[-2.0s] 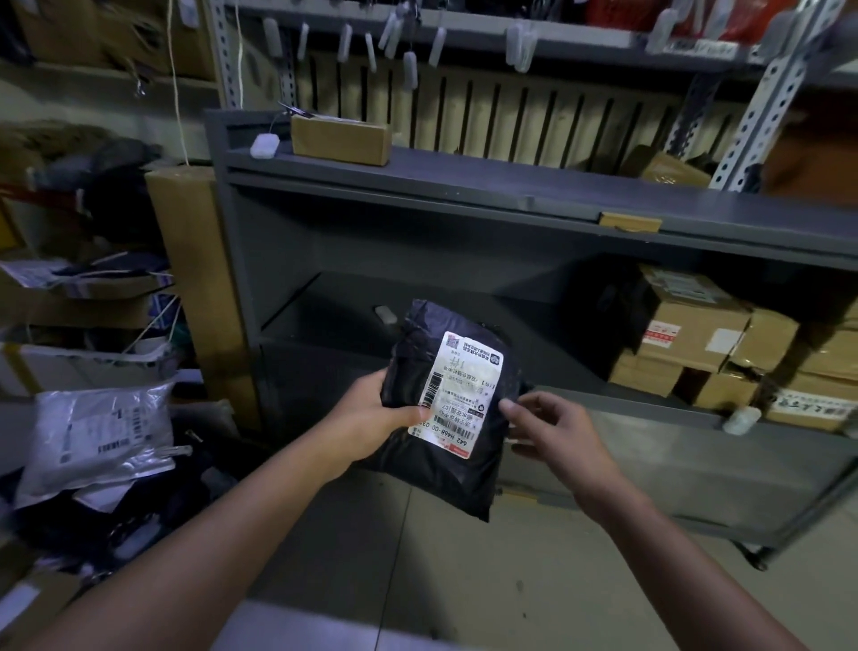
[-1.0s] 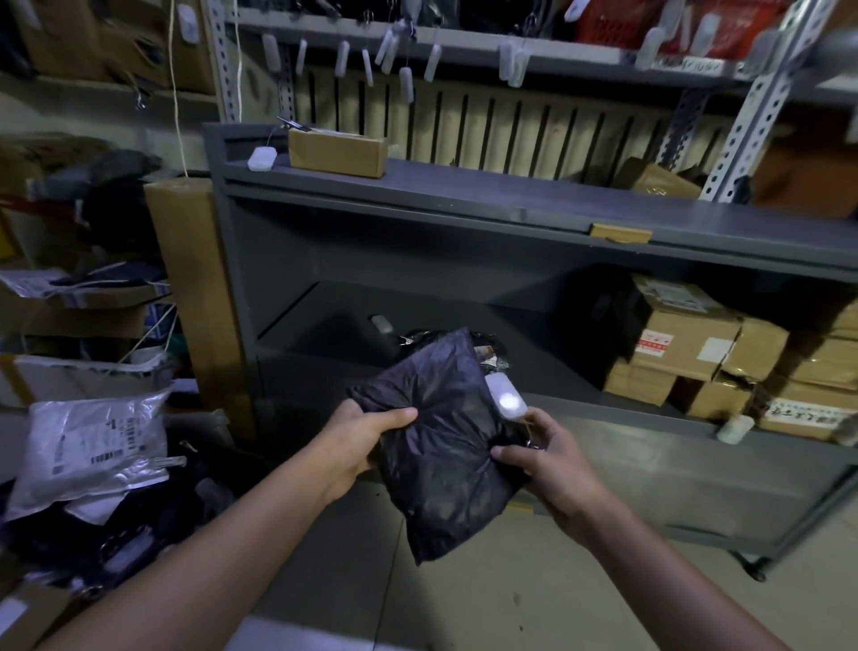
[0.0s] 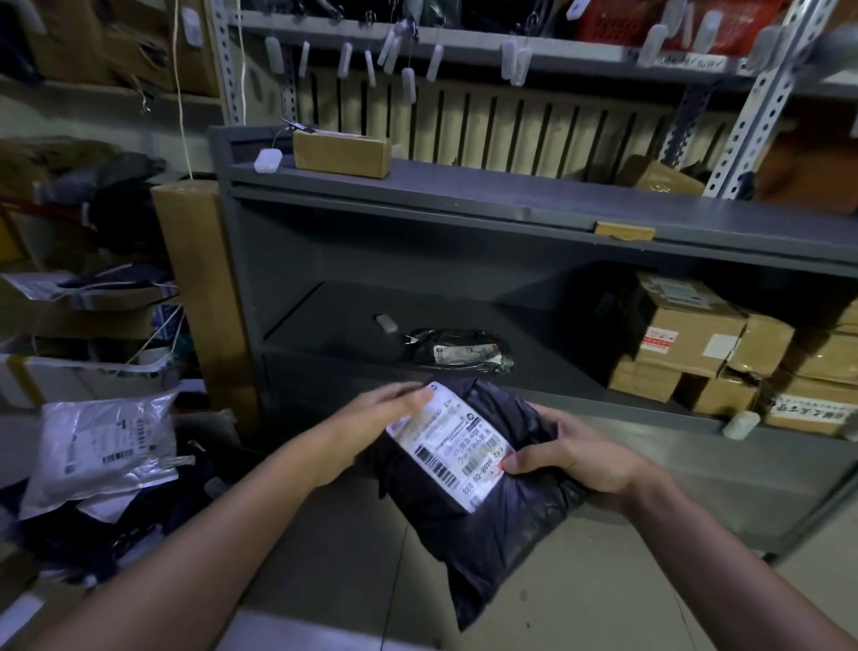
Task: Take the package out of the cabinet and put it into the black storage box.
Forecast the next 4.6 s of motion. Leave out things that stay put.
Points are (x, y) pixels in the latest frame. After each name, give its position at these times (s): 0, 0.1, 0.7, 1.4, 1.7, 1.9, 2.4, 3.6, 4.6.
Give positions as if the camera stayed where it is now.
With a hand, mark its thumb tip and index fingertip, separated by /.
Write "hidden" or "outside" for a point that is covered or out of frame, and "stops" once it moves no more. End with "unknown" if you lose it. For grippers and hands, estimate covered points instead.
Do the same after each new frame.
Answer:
black plastic mailer with white label: (472, 483) (470, 489) (450, 386) (461, 404) (450, 405) (441, 406) (341, 386) (148, 434) (171, 452)
left hand: (438, 395)/(437, 389) (441, 421)/(442, 414) (433, 404)/(439, 392) (408, 375)/(406, 365) (414, 404)/(400, 353) (403, 404)/(380, 353) (280, 370)/(270, 344) (66, 408)/(51, 396) (80, 426)/(74, 419)
right hand: (506, 476)/(474, 426) (496, 478)/(470, 427) (466, 394)/(465, 392) (486, 420)/(491, 388) (476, 422)/(482, 397) (459, 403)/(472, 385) (337, 373)/(359, 344) (117, 390)/(132, 371) (119, 410)/(131, 398)

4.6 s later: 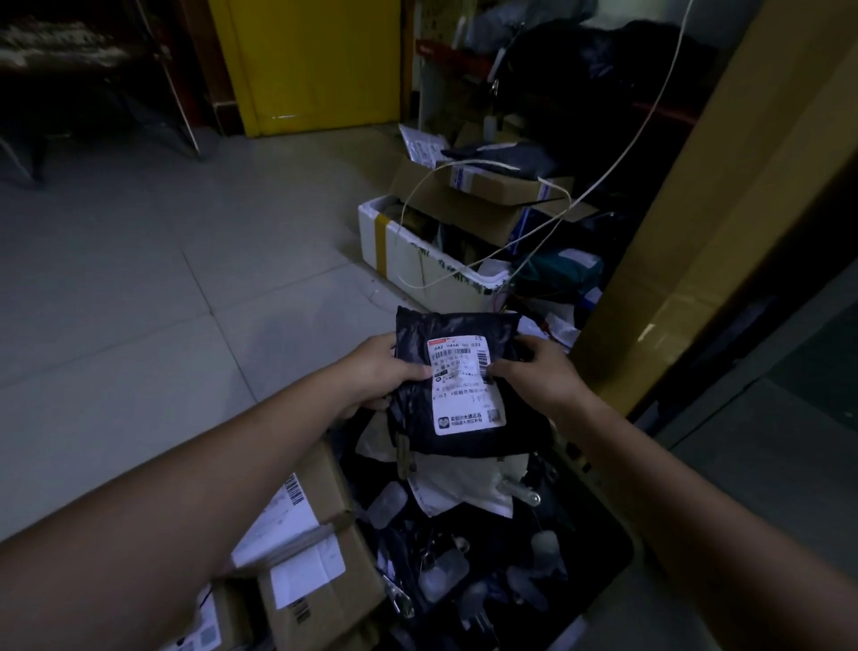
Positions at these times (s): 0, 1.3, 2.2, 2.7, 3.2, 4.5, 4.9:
black plastic mailer with white label: (465, 383) (459, 386) (430, 347) stops
left hand: (439, 365)/(432, 345) (413, 373)/(394, 349) outside outside outside unknown
right hand: (483, 362)/(494, 344) (527, 358)/(534, 370) outside outside outside unknown

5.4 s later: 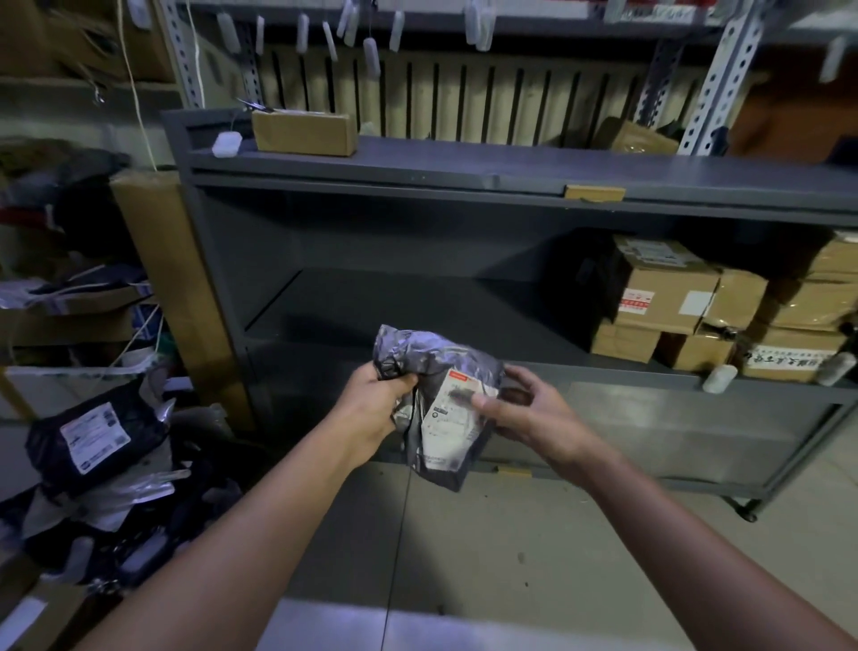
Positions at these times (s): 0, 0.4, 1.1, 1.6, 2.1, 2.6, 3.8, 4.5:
crinkled gray plastic mailer with white label: (440, 400) (438, 402) (447, 383) (430, 387) (457, 410) (433, 370) (445, 373) (378, 432)
left hand: (414, 381)/(427, 369) (403, 371)/(404, 350) (406, 421)/(441, 361) (394, 359)/(412, 363) (379, 425)/(392, 348) (409, 425)/(423, 407) (357, 382)/(371, 412) (358, 376)/(361, 387)
right hand: (467, 403)/(484, 370) (471, 408)/(465, 402) (464, 383)/(458, 386) (471, 376)/(472, 354) (475, 392)/(470, 389) (502, 337)/(488, 359) (447, 385)/(450, 377) (420, 403)/(443, 364)

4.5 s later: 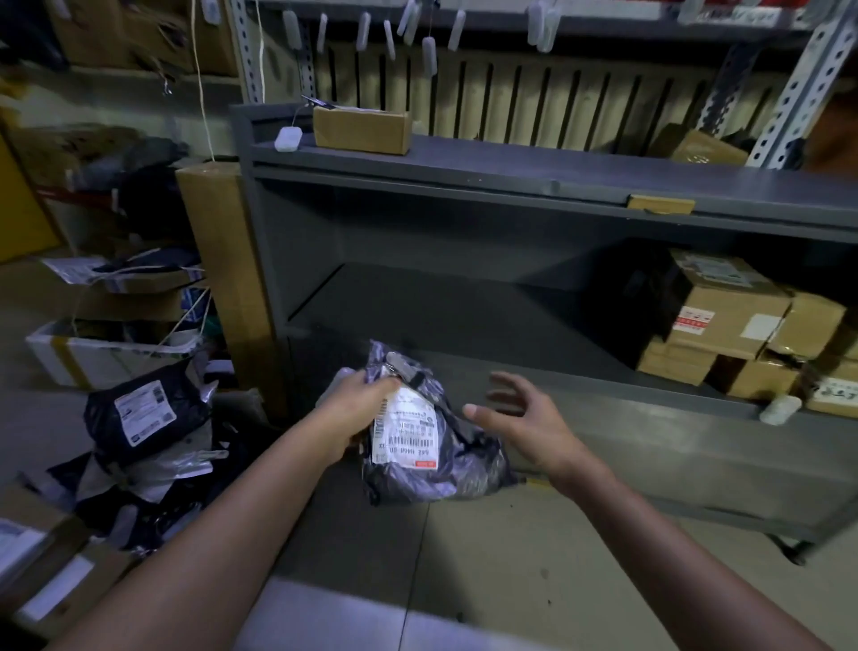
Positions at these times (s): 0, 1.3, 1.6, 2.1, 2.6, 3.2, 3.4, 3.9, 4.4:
crinkled gray plastic mailer with white label: (422, 436) (241, 397) (206, 386) (146, 376) (144, 397) (161, 406) stops
left hand: (403, 378)/(404, 388) (225, 366)/(232, 355) (189, 360)/(184, 343) (123, 359)/(120, 345) (129, 381)/(113, 374) (143, 392)/(125, 386) (139, 399)/(131, 391) (132, 402)/(127, 395) (122, 399)/(115, 392)
right hand: (465, 411)/(488, 372) (249, 369)/(259, 363) (205, 359)/(219, 355) (140, 350)/(153, 343) (131, 373)/(146, 372) (156, 377)/(167, 382) (167, 377)/(173, 379) stops

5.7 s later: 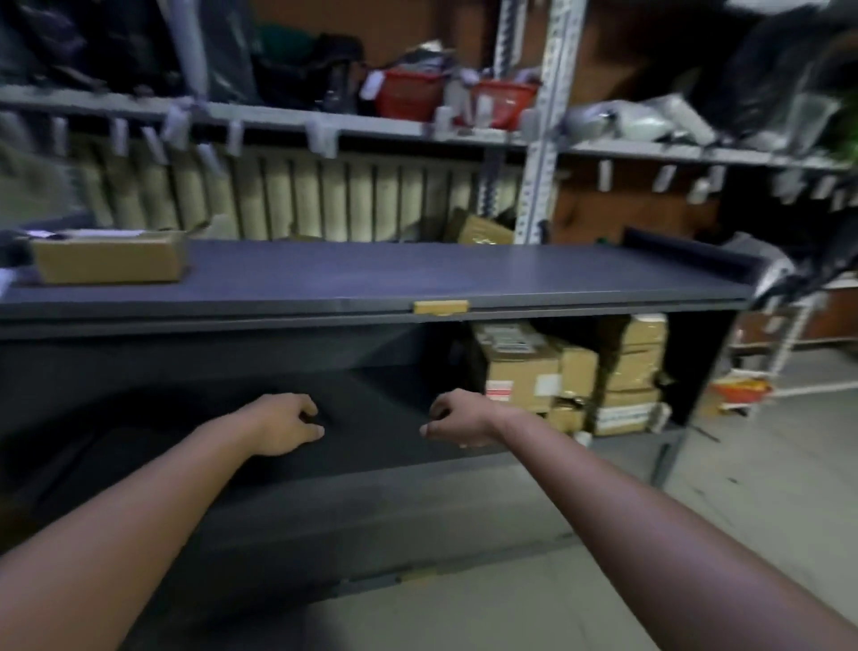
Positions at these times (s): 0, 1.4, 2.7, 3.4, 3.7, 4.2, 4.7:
cardboard box with white and red tape: (516, 365) (513, 366) (345, 490) (345, 530) (345, 552) (321, 539) (308, 589)
left hand: (326, 425)/(315, 408) (500, 346)/(490, 368) (322, 509)/(299, 491) (313, 544)/(308, 492) (309, 557)/(313, 498) (268, 486)/(296, 529) (287, 514)/(299, 552)
right hand: (418, 427)/(431, 412) (546, 366)/(542, 373) (388, 534)/(401, 510) (399, 497)/(412, 458) (407, 501)/(417, 464) (360, 612)/(374, 475) (358, 645)/(347, 527)

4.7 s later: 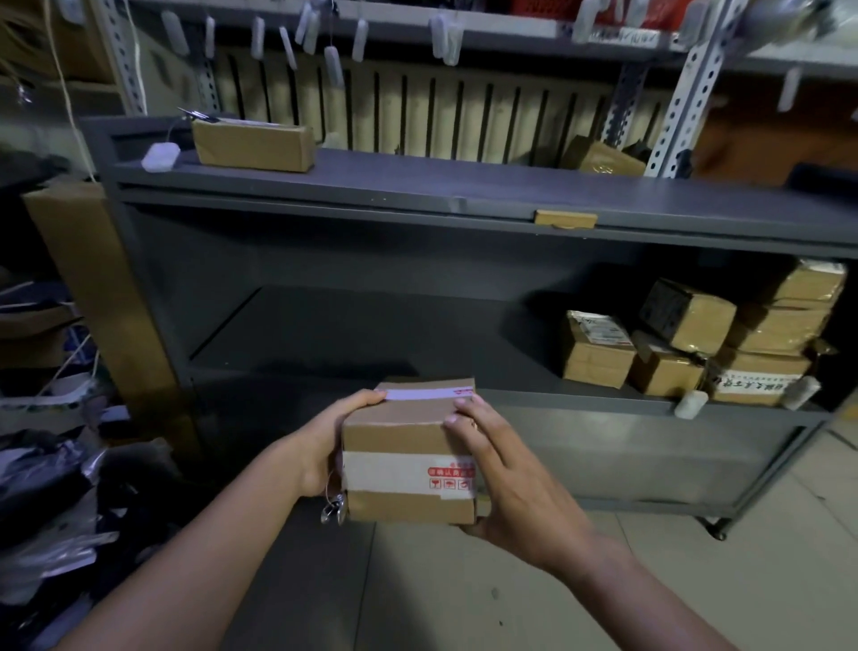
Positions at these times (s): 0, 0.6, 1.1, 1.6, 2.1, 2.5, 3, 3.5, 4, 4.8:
cardboard box with white and red tape: (410, 454) (408, 453) (410, 423) (455, 485) (460, 489) (448, 444) (402, 508) (442, 487) (431, 464) (359, 446)
left hand: (389, 394)/(393, 435) (384, 397)/(387, 431) (408, 441)/(352, 369) (429, 514)/(429, 423) (419, 501)/(433, 442) (406, 476)/(413, 492) (385, 509)/(396, 402) (395, 411)/(376, 358) (374, 407)/(390, 420) (316, 435)/(310, 416)
right hand: (448, 517)/(449, 410) (453, 515)/(457, 414) (453, 482)/(467, 454) (453, 473)/(469, 458) (467, 470)/(508, 445) (499, 442)/(481, 443) (443, 519)/(476, 416) (449, 508)/(478, 435) (449, 469)/(450, 453) (384, 439)/(385, 432)

